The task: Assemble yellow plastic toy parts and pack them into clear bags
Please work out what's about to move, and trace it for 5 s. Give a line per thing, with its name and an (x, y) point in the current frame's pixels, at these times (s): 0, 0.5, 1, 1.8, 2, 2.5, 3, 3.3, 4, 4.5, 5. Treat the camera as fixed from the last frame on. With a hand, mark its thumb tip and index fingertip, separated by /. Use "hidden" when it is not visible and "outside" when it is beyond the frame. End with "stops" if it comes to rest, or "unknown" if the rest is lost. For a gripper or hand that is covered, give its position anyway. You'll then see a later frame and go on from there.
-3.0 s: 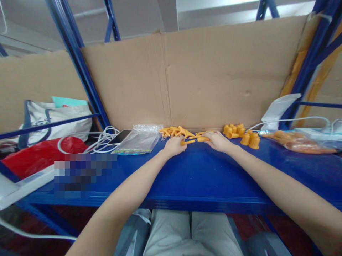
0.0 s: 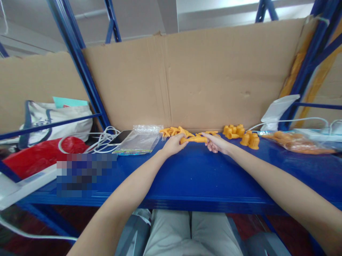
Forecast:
yellow T-handle corkscrew: (186, 140) (187, 140) (187, 140) (189, 136) (202, 123) (201, 135) (200, 135) (200, 135) (200, 135) (200, 135) hidden
yellow plastic sleeve: (202, 140) (202, 140) (202, 139) (204, 136) (217, 126) (216, 131) (213, 137) (212, 137) (212, 137) hidden hidden
left hand: (187, 142)/(186, 139) (187, 142)/(187, 139) (188, 141)/(187, 138) (189, 140)/(188, 132) (187, 139)/(187, 131) (187, 142)/(188, 139) (187, 143)/(189, 140) (187, 144)/(189, 140) (187, 145)/(189, 140) (187, 147)/(187, 143) (187, 145)/(185, 142)
right hand: (201, 132)/(205, 143) (201, 132)/(202, 142) (201, 133)/(202, 141) (206, 130)/(208, 139) (220, 122)/(218, 129) (212, 132)/(217, 130) (211, 141)/(209, 135) (209, 140)/(208, 135) (208, 141)/(206, 137) stops

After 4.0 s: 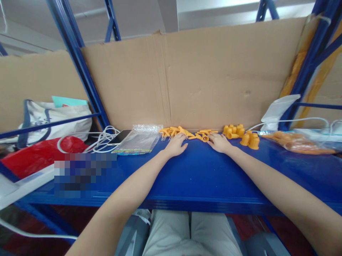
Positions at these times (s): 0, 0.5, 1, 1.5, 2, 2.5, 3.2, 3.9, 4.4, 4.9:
yellow T-handle corkscrew: hidden hidden hidden hidden (187, 135) (184, 131) (184, 138) (186, 139) (184, 144) (188, 143)
yellow plastic sleeve: (245, 139) (245, 139) (245, 139) (245, 139) (245, 139) (245, 139) (244, 141) (242, 142) (230, 142) (227, 141)
left hand: (187, 144)/(189, 139) (187, 146)/(186, 143) (187, 145)/(185, 142) (187, 139)/(188, 135) (185, 136)/(186, 134) (180, 132)/(181, 130) (183, 139)/(183, 137) (183, 139)/(184, 137) (185, 137)/(183, 138) (191, 146)/(186, 149)
right hand: (207, 141)/(206, 137) (208, 141)/(205, 137) (208, 141)/(205, 137) (208, 141)/(205, 136) (208, 142)/(206, 137) (209, 139)/(207, 134) (231, 133)/(234, 132) (238, 133)/(239, 133) (226, 141)/(228, 140) (222, 139)/(225, 136)

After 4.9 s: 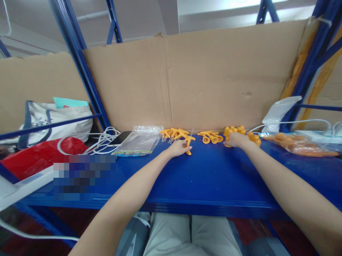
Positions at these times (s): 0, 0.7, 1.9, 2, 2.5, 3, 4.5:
yellow plastic sleeve: (228, 143) (209, 140) (207, 142) (205, 142) (204, 144) (204, 145) (202, 141)
left hand: (191, 147)/(187, 150) (189, 150)/(185, 150) (190, 148)/(188, 146) (190, 147)/(189, 144) (189, 146)/(188, 142) stops
right hand: (223, 141)/(226, 137) (210, 141)/(205, 138) (208, 144)/(201, 141) (206, 144)/(199, 141) (204, 144)/(197, 141) (203, 147)/(197, 145) (202, 135)/(202, 141)

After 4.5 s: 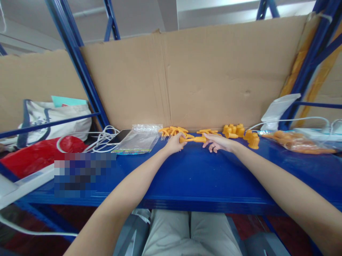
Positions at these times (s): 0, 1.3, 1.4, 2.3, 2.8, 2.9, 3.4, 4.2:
yellow T-handle corkscrew: (186, 140) (186, 138) (186, 138) (190, 140) (190, 138) (190, 138) (187, 137) (201, 124)
yellow plastic sleeve: (201, 139) (201, 138) (201, 138) (204, 139) (205, 140) (205, 140) (203, 138) (214, 125)
left hand: (186, 143)/(185, 139) (187, 141)/(186, 138) (187, 141)/(187, 137) (194, 141)/(191, 138) (192, 141)/(192, 138) (192, 141)/(192, 138) (189, 140)/(189, 136) (186, 144)/(188, 134)
right hand: (201, 134)/(201, 139) (200, 133)/(204, 142) (200, 136)/(202, 139) (204, 131)/(204, 138) (200, 132)/(202, 141) (200, 132)/(202, 141) (201, 135)/(202, 138) (211, 122)/(214, 124)

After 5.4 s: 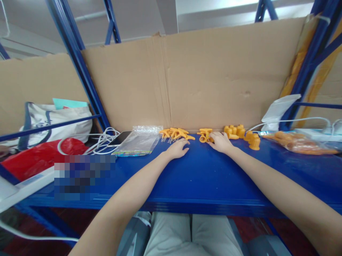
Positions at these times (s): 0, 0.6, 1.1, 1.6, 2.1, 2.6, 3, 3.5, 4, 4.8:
yellow T-handle corkscrew: (189, 138) (189, 138) (189, 138) (189, 141) (190, 143) (190, 145) (188, 143) (190, 145) (188, 147) (185, 148)
yellow plastic sleeve: (234, 137) (231, 137) (229, 137) (230, 137) (228, 141) (225, 144) (214, 152) (205, 150) (204, 148) (207, 146)
left hand: (188, 148)/(190, 145) (187, 148)/(190, 145) (186, 147)/(185, 146) (191, 148)/(191, 152) (186, 147)/(192, 147) (191, 150)/(194, 142) (182, 145)/(185, 141) (186, 146)/(185, 147) (189, 149)/(187, 147) (185, 148)/(182, 148)
right hand: (208, 141)/(208, 139) (224, 129)/(221, 127) (228, 139)/(226, 134) (229, 137)/(228, 134) (226, 138)/(226, 136) (218, 143)/(223, 146) (207, 149)/(215, 155) (209, 150)/(197, 147) (207, 150)/(201, 150) (209, 149)/(202, 146)

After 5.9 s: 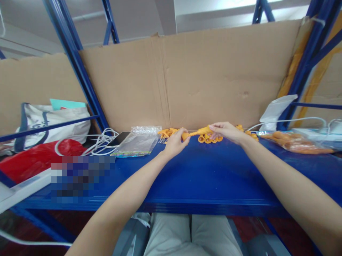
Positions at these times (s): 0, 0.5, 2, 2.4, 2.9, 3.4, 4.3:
yellow T-handle corkscrew: (188, 135) (188, 135) (186, 140) (186, 140) (198, 122) (203, 129) (207, 128)
yellow plastic sleeve: (205, 131) (205, 131) (201, 139) (200, 140) (213, 126) (211, 134) (210, 135)
left hand: (188, 137)/(187, 133) (189, 137)/(187, 135) (189, 142)/(186, 137) (189, 142)/(186, 137) (186, 140)/(183, 129) (183, 145)/(184, 138) (177, 146)/(180, 139)
right hand: (206, 126)/(205, 131) (208, 121)/(209, 138) (203, 142)/(201, 140) (202, 140)/(203, 143) (211, 126)/(213, 124) (212, 136)/(209, 132) (208, 141)/(206, 133)

